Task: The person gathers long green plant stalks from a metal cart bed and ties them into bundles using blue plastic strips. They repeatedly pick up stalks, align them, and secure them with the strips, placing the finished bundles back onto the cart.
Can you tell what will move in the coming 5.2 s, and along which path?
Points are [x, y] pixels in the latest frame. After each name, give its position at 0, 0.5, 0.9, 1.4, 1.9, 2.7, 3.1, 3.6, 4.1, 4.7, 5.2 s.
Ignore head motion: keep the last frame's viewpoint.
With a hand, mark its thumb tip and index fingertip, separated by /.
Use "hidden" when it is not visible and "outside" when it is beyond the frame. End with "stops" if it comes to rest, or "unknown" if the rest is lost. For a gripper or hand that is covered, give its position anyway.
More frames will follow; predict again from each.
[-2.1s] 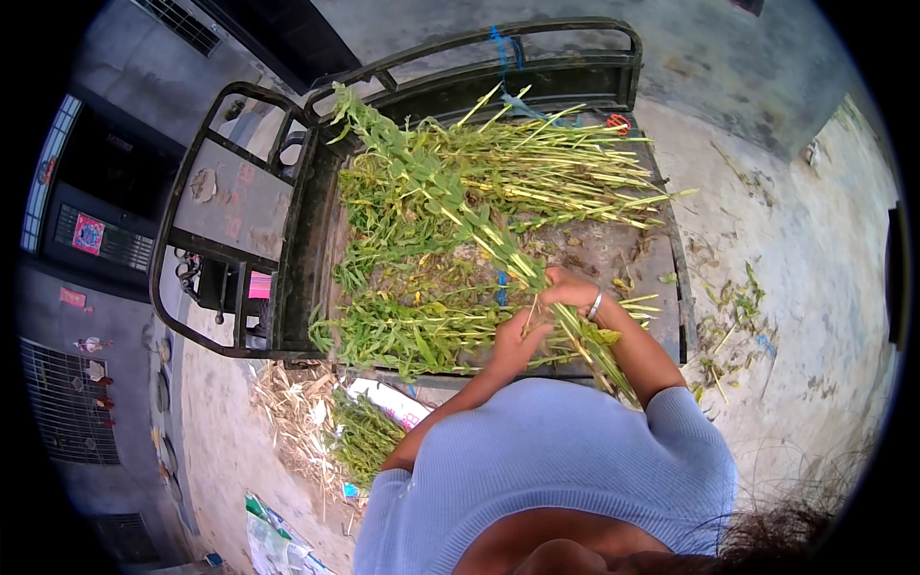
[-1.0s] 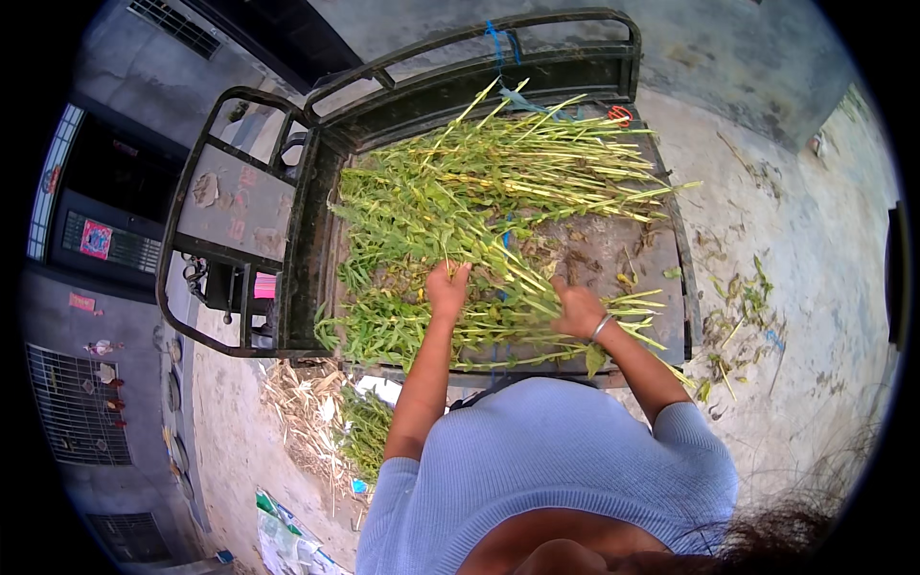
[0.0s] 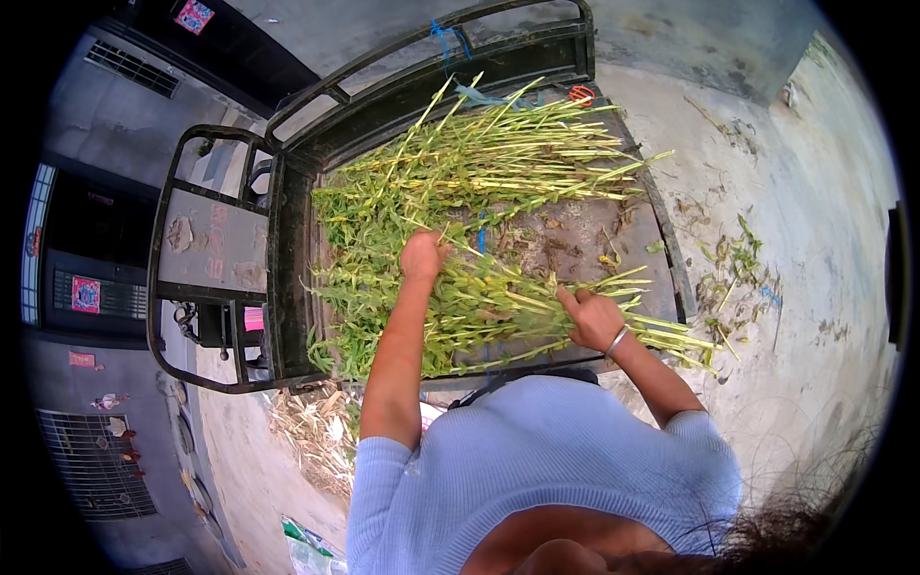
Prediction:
bunch of leafy green stalks: [506, 299] [518, 288] [504, 296] [499, 292] [507, 294] [513, 297] [512, 299] [498, 286] [451, 277] [474, 291] [487, 280]
left hand: [450, 248]/[438, 240] [385, 233]/[384, 239] [491, 290]/[472, 282] [426, 281]/[419, 280] [535, 297]/[530, 282] [480, 272]/[470, 276] [663, 313]/[655, 216] [443, 321]/[473, 309] [414, 288]/[428, 259] [409, 286]/[419, 268] [400, 292]/[410, 282]
right hand: [578, 325]/[563, 289] [575, 310]/[559, 278] [563, 309]/[543, 281] [568, 311]/[551, 283] [559, 308]/[548, 278] [572, 314]/[557, 281] [560, 310]/[555, 284] [580, 319]/[564, 283] [564, 320]/[539, 282] [530, 251]/[530, 255] [617, 281]/[627, 257]

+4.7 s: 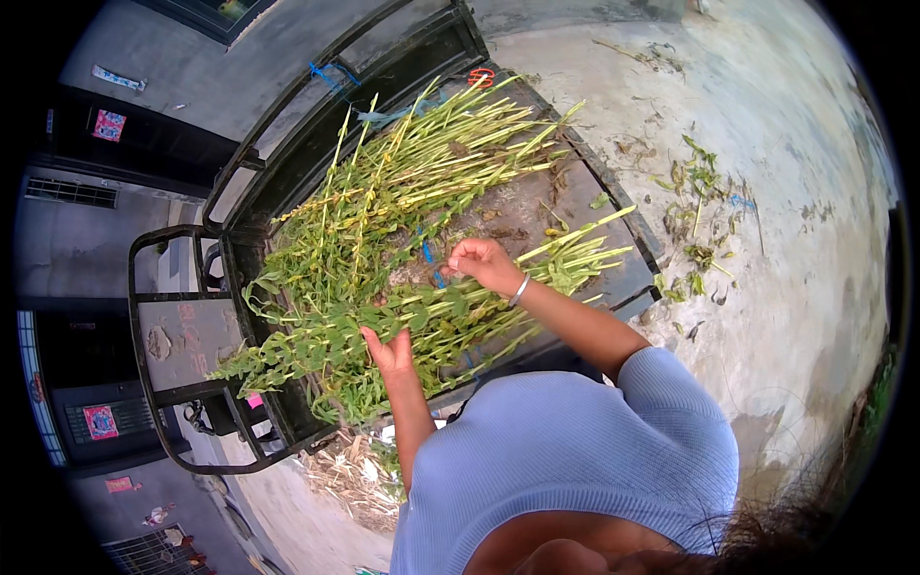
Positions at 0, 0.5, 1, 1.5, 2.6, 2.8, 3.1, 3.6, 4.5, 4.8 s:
bunch of leafy green stalks: [424, 312] [436, 295] [432, 301] [439, 301] [449, 310] [456, 311] [466, 322] [466, 322] [456, 336] [451, 339]
left hand: [360, 330]/[367, 307] [357, 336]/[367, 322] [357, 350]/[368, 341] [384, 347]/[376, 340] [414, 363]/[381, 360] [423, 365]/[391, 359] [434, 373]/[405, 366] [424, 375]/[388, 374] [388, 379]/[397, 371] [368, 382]/[383, 375]
right hand: [453, 261]/[456, 264] [553, 258]/[555, 232] [666, 175]/[665, 169] [524, 256]/[533, 261] [645, 267]/[646, 269] [559, 300]/[559, 285] [534, 273]/[534, 268] [512, 275]/[506, 269] [545, 283]/[542, 284] [547, 274]/[545, 273]

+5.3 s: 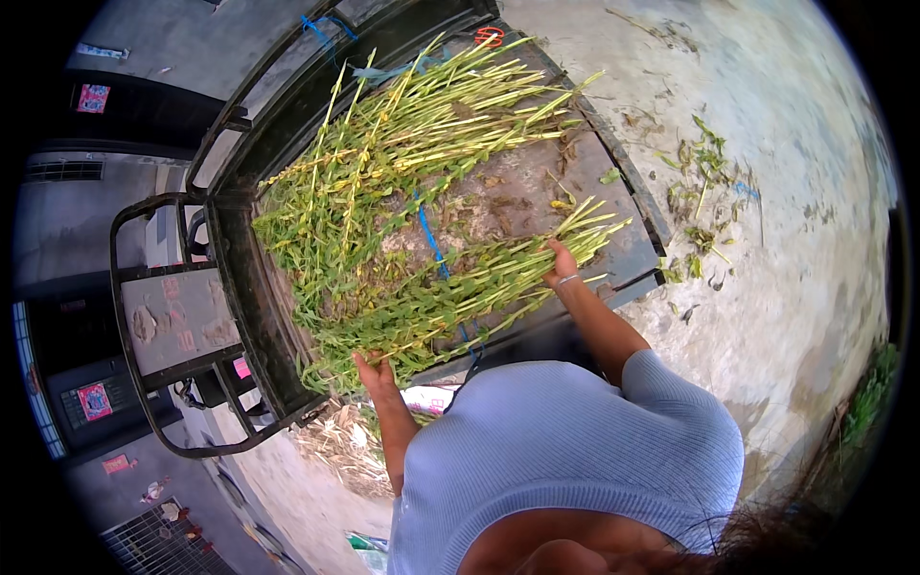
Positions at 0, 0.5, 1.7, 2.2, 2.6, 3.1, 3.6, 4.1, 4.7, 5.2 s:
long leafy green stalk: [464, 162] [464, 162] [464, 162] [464, 162] [448, 196] [432, 294] [431, 318] [425, 330] [422, 320] hidden
left hand: [353, 352]/[364, 350] [414, 355]/[412, 355] [475, 411]/[476, 413] [475, 393]/[476, 394] [474, 385]/[474, 387] [350, 337]/[367, 311] [351, 350]/[359, 347] [373, 347]/[377, 354] [449, 344]/[419, 318] unknown
right hand: [552, 239]/[545, 237] [550, 240]/[552, 254] [505, 172]/[499, 153] [532, 149]/[526, 142] [532, 150]/[527, 142] [548, 246]/[546, 237] [505, 297]/[506, 290] [504, 305]/[504, 289] [506, 225]/[501, 206] [402, 120]/[382, 112]

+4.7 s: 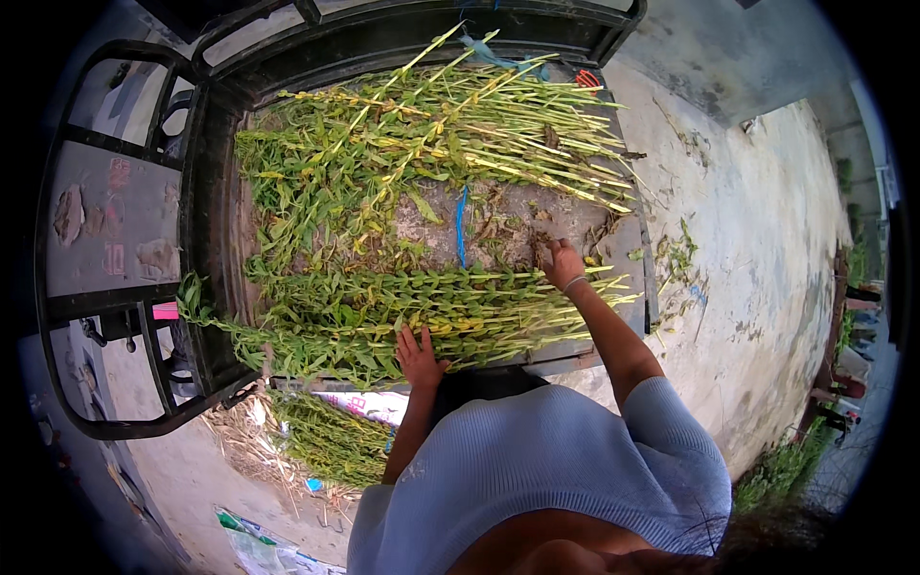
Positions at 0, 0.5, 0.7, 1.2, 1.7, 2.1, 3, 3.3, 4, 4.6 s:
small bunch of yellow-green stalks: [402, 137] [402, 137] [402, 137] [424, 145] [422, 162] [425, 184] [483, 257] [492, 256] [474, 256] [467, 299]
teal plastic strip: [499, 60] [499, 60] [499, 60] [521, 69] [538, 110] [555, 119] [554, 246] [571, 274] [714, 278] [490, 179]
right hand: [547, 263]/[550, 244] [492, 113]/[476, 93] [444, 86]/[418, 74] [475, 127]/[457, 102] [479, 146]/[475, 139] [475, 186]/[475, 176] [574, 308]/[581, 297] [579, 309]/[585, 315] [816, 297]/[813, 280] [521, 256]/[538, 246]

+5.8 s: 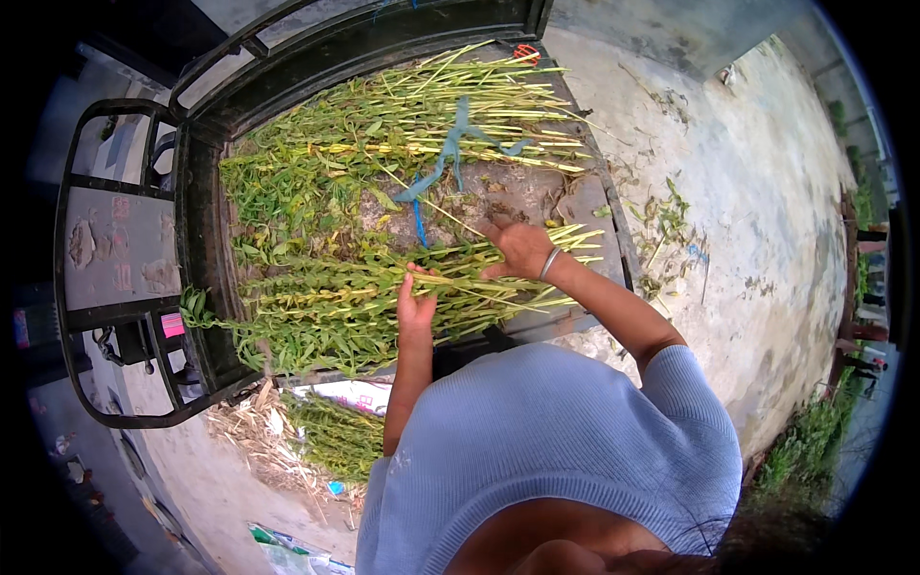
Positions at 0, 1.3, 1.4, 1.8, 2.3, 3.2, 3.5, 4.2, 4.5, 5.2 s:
teal plastic strip: [451, 144] [451, 144] [451, 144] [451, 144] [451, 144] [451, 144] [451, 144] [446, 98] [464, 108] [442, 133]
thin green stalk: [428, 204] [428, 204] [428, 204] [428, 204] [428, 204] [428, 204] [428, 204] [391, 46] [452, 66] [419, 121]
left hand: [408, 273]/[410, 265] [383, 268]/[396, 253] [372, 278]/[389, 256] [399, 294]/[417, 292] [417, 294]/[440, 290] [410, 320]/[402, 278] [417, 326]/[407, 275] stops
right hand: [488, 274]/[487, 226] [540, 280]/[535, 256] [541, 279]/[531, 257] [527, 278]/[521, 260] [509, 316]/[502, 269] [525, 281]/[518, 268] [516, 286]/[515, 259] [466, 91]/[461, 83] [502, 77]/[504, 74] [465, 155]/[453, 156]

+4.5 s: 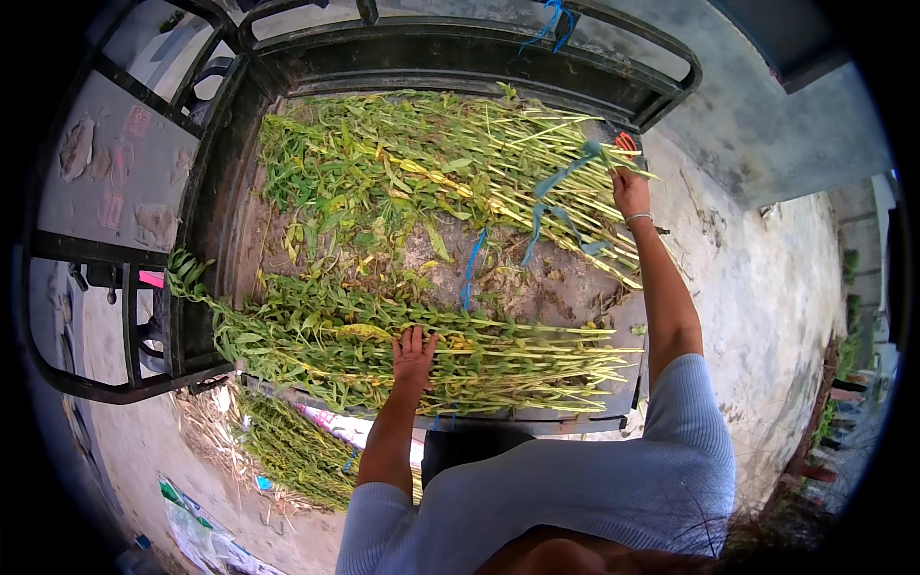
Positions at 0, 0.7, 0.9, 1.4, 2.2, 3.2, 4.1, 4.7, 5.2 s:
teal plastic strip: [558, 184] [540, 212] [549, 239] [533, 265] [646, 147] [576, 165] [589, 159] stops
thin green stalk: [561, 132] [514, 182] [529, 158] [440, 276] [430, 361] [438, 371] [444, 405] hidden hidden
thin brownish stalk: hidden hidden hidden hidden hidden [599, 194] [651, 217] [508, 378] [488, 353]
left hand: [430, 386]/[433, 334] [430, 387]/[433, 335] [428, 387]/[431, 334] [496, 293]/[504, 286] [410, 348]/[422, 346] [451, 366]/[449, 373] [445, 406]/[445, 405] [382, 360]/[391, 359] [381, 342]/[390, 341]
right hand: [613, 172]/[615, 168] [559, 249]/[545, 243] [568, 290]/[549, 286] [529, 360]/[515, 352] [683, 126]/[668, 125] [606, 146]/[606, 142] [625, 202]/[625, 190] [511, 386]/[504, 378] [638, 376]/[639, 379]

